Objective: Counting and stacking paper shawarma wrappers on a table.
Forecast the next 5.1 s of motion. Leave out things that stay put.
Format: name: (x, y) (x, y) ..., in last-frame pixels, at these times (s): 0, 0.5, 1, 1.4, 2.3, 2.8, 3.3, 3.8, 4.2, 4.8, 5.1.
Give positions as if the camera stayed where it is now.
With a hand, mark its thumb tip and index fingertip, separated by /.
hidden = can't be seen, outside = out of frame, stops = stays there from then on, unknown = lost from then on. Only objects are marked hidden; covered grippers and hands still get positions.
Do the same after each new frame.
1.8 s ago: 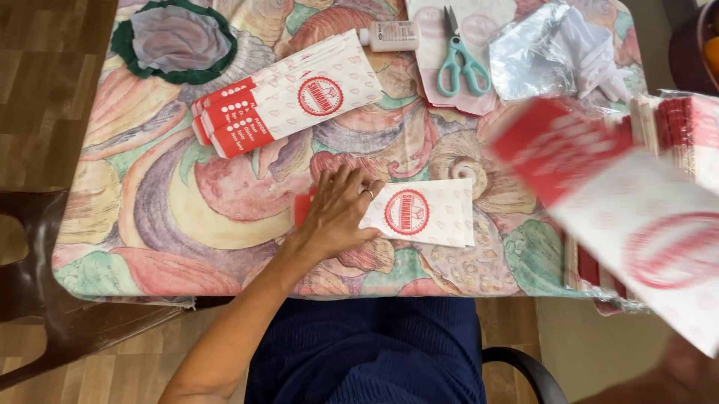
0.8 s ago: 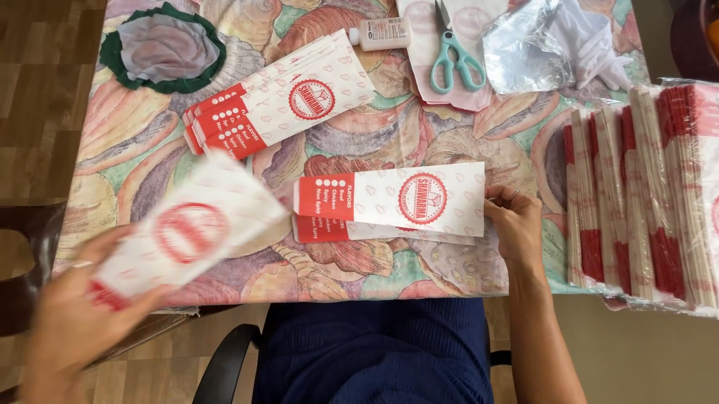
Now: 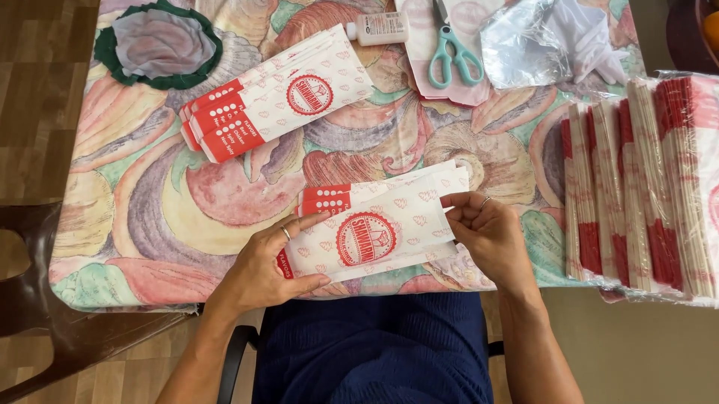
red and white shawarma wrapper: (365, 238) (144, 251) (356, 220) (368, 219) (384, 218) hidden hidden hidden hidden hidden hidden
red and white shawarma wrapper: hidden (386, 204) (404, 194) (421, 184) (382, 165) (373, 212) (374, 223) stops
red and white shawarma wrapper: (292, 103) (292, 103) (292, 103) (292, 103) (292, 103) (292, 103) (292, 103) (297, 108) (334, 136) (356, 141) (359, 132)
left hand: (326, 284)/(329, 215) (132, 328)/(95, 259) (326, 248)/(326, 190) (378, 206)/(372, 170) (353, 182)/(367, 174) (341, 182)/(330, 162) (291, 119)/(286, 109) (268, 126)/(269, 110) (299, 145)/(308, 128) (329, 171)/(320, 134) (324, 131)/(314, 126)
right hand: (448, 222)/(444, 207) (471, 201)/(470, 199) (459, 207)/(459, 208) (406, 217)/(409, 196) (495, 160)/(450, 157) (469, 197)/(473, 173) (391, 228)/(391, 193) (394, 230)/(399, 196) (458, 140)/(428, 139) (409, 116)/(407, 113) (420, 126)/(424, 122)

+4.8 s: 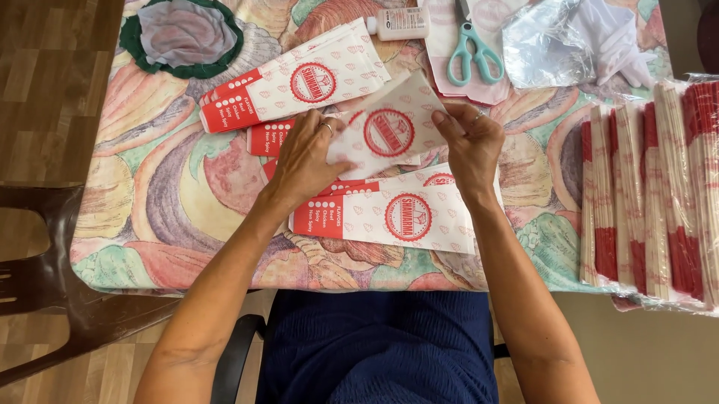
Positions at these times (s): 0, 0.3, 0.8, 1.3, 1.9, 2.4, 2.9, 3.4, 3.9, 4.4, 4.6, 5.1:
red and white shawarma wrapper: (376, 137) (380, 127) (385, 146) (390, 145) (386, 176) (343, 182) (273, 186) (418, 218) (413, 214) hidden hidden hidden
red and white shawarma wrapper: hidden hidden hidden hidden hidden (435, 185) (404, 211) hidden hidden hidden hidden hidden
red and white shawarma wrapper: hidden (386, 176) (386, 176) (386, 176) (386, 176) (386, 176) (386, 176) (394, 167) (405, 133) (411, 205) (406, 201) (406, 201)
red and white shawarma wrapper: hidden hidden hidden hidden (360, 151) (360, 151) (360, 151) (360, 151) (360, 151) (354, 149) (363, 125) (366, 163)
left hand: (348, 166)/(341, 129) (345, 125)/(336, 120) (346, 138)/(336, 139) (370, 191)/(355, 119) (360, 189)/(358, 167) (303, 223)/(298, 174) (223, 242)/(217, 195) (373, 188)/(354, 167) (371, 132)/(362, 126) (332, 163)/(319, 142) (344, 144)/(330, 139) (375, 151)/(375, 154)
right hand: (432, 113)/(430, 110) (442, 124)/(446, 120) (456, 148)/(462, 149) (466, 125)/(470, 137) (498, 141)/(486, 148) (503, 182)/(506, 174) (502, 185)/(495, 178) (494, 207)/(490, 200) (460, 153)/(507, 95) (461, 202)/(493, 175) (453, 171)/(487, 127) (439, 166)/(462, 118)

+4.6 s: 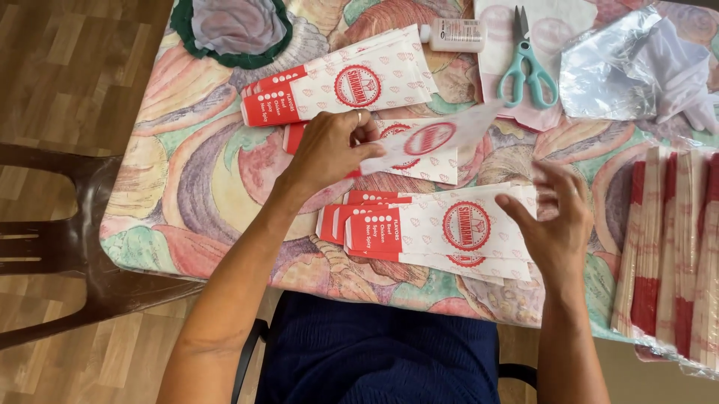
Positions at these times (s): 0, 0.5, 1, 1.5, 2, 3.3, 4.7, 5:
red and white shawarma wrapper: (413, 144) (416, 187) (435, 214) (444, 219) hidden hidden hidden hidden
red and white shawarma wrapper: (382, 132) (382, 132) (383, 144) (420, 159) (440, 204) (235, 209) (424, 220) (436, 214)
red and white shawarma wrapper: hidden hidden hidden hidden hidden hidden outside (635, 195)
left hand: (386, 157)/(373, 150) (423, 172)/(422, 176) (384, 149)/(380, 124) (417, 149)/(408, 143) (412, 243)/(420, 169) (205, 270)/(186, 209) (383, 244)/(393, 190) (424, 243)/(421, 175)
right hand: (498, 200)/(541, 159) (484, 194)/(514, 146) (503, 218)/(522, 208) (518, 185)/(523, 163) (518, 195)/(520, 185) (535, 218)/(530, 221) outside (683, 273)/(714, 263)

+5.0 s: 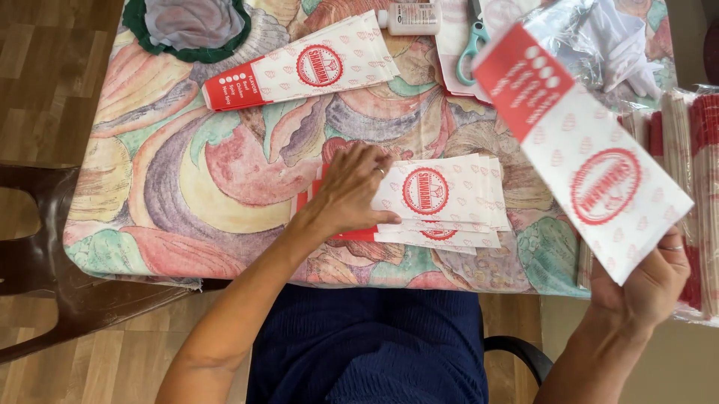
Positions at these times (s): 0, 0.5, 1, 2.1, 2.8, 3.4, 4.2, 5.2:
red and white shawarma wrapper: (407, 193) (400, 221) (204, 197) (192, 198) (418, 216) (415, 210) hidden hidden
red and white shawarma wrapper: hidden (304, 72) (304, 72) (304, 72) (304, 72) (307, 79) (400, 192) (198, 163)
left hand: (398, 223)/(389, 157) (374, 261)/(392, 173) (175, 251)/(146, 197) (156, 259)/(141, 217) (368, 197)/(384, 176) (303, 119)/(283, 71) (375, 233)/(370, 165) (183, 222)/(145, 144)
right hand: (631, 224)/(656, 211) (497, 203)/(505, 191) (508, 185)/(510, 184) (505, 210)/(498, 208) (492, 200)/(498, 207) (477, 200)/(483, 185) (497, 185)/(487, 171) (504, 205)/(510, 209)

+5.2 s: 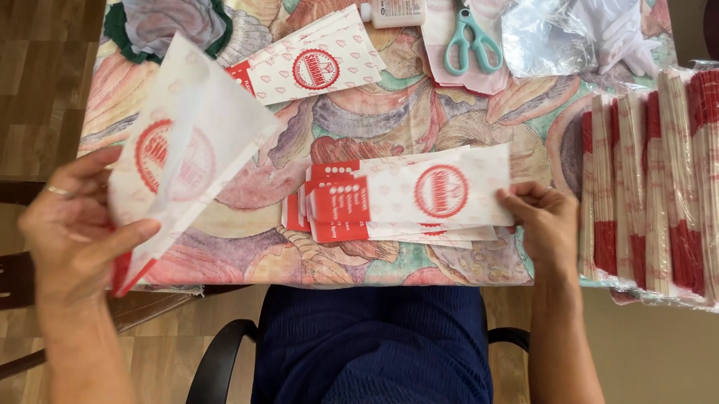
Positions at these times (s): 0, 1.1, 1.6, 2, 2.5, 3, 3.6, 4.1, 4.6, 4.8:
red and white shawarma wrapper: (180, 168) (406, 190) (406, 190) hidden hidden hidden hidden hidden hidden hidden
red and white shawarma wrapper: (309, 72) (309, 72) (302, 77) (388, 177) (398, 199) (399, 217) (392, 218) (388, 213) (380, 231) (338, 237)
left hand: (169, 228)/(126, 152) (361, 204)/(323, 159) (290, 107)/(288, 96) (352, 193)/(351, 193) (372, 254)/(349, 217) (376, 255)/(368, 203) (364, 275)/(361, 210) (357, 259)/(357, 215) (347, 276)/(348, 229) (304, 280)/(302, 235)
right hand: (498, 194)/(505, 198) (410, 188)/(412, 154) (418, 192)/(421, 145) (485, 149)/(478, 119) (510, 169)/(488, 156) (477, 208)/(473, 181) (499, 185)/(476, 180) (491, 192)/(470, 183) (459, 209)/(459, 190) (485, 187)/(478, 182)

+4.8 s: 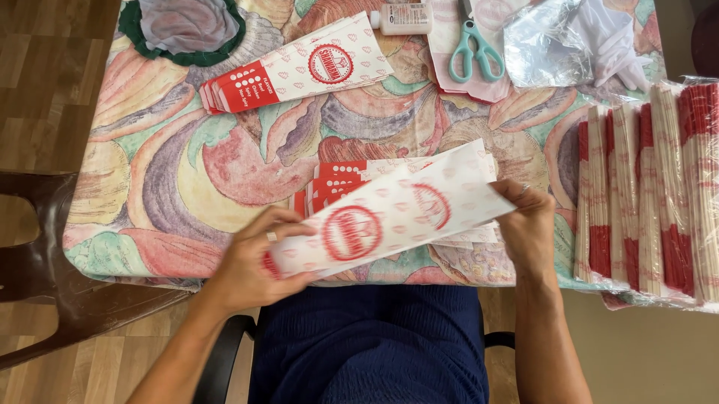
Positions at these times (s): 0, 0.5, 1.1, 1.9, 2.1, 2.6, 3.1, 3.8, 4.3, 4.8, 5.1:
red and white shawarma wrapper: (346, 236) (282, 217) (382, 231) (274, 232) (368, 245) (319, 247) (272, 224) (401, 205) stops
red and white shawarma wrapper: (438, 205) (403, 181) (403, 181) hidden hidden hidden hidden hidden hidden hidden hidden
red and white shawarma wrapper: hidden hidden hidden hidden hidden (425, 214) (418, 195) hidden hidden hidden hidden
red and white shawarma wrapper: (312, 72) (312, 72) (312, 72) (312, 72) (312, 72) (312, 72) (312, 72) (312, 72) (309, 67) (311, 74) (368, 145)
left hand: (312, 277)/(311, 233) (252, 267)/(246, 225) (345, 273)/(347, 223) (245, 292)/(240, 245) (326, 288)/(329, 239) (283, 292)/(281, 242) (240, 293)/(232, 231) (345, 154)/(349, 125) (305, 112)/(273, 64) (305, 125)/(278, 69) (339, 203)/(324, 133)
right hand: (487, 192)/(481, 188) (495, 180)/(491, 190) (457, 211)/(453, 198) (492, 185)/(489, 183) (433, 224)/(437, 204) (483, 211)/(479, 193) (508, 187)/(507, 177) (487, 189)/(495, 164) (395, 222)/(403, 167) (425, 197)/(427, 152) (489, 144)/(462, 133)

